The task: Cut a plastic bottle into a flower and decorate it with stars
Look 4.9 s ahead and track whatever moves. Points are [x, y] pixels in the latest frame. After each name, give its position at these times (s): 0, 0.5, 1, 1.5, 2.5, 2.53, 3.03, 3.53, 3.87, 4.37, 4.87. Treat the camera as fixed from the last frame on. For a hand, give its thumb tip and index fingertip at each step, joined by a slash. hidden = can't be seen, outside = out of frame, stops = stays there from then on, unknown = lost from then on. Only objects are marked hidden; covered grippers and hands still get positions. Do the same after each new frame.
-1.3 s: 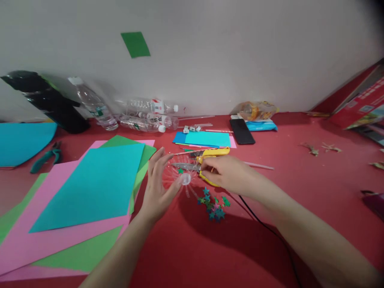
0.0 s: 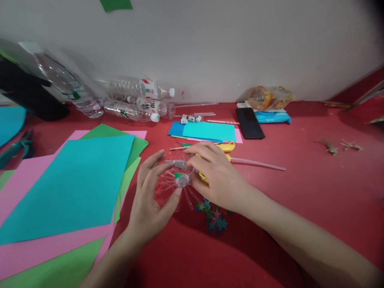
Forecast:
clear plastic bottle flower with a green star: [182, 180] [182, 181] [186, 179] [189, 178] [189, 177] [189, 177] [179, 180] stops
left hand: [178, 186]/[176, 167] [179, 186]/[177, 166] [182, 186]/[180, 171] [183, 185]/[180, 174] [179, 182]/[177, 169] [179, 182]/[176, 168] [166, 182]/[165, 167] [142, 182]/[146, 192] [216, 259]/[225, 256] [212, 237]/[223, 241] [210, 236]/[219, 236]
right hand: [192, 173]/[188, 173] [192, 183]/[188, 182] [195, 180]/[193, 182] [202, 177]/[197, 182] [215, 173]/[213, 177] [214, 173]/[212, 178] [205, 176]/[197, 178] [221, 172]/[215, 174] [228, 201]/[232, 207] [224, 212]/[223, 215] [225, 212]/[225, 215]

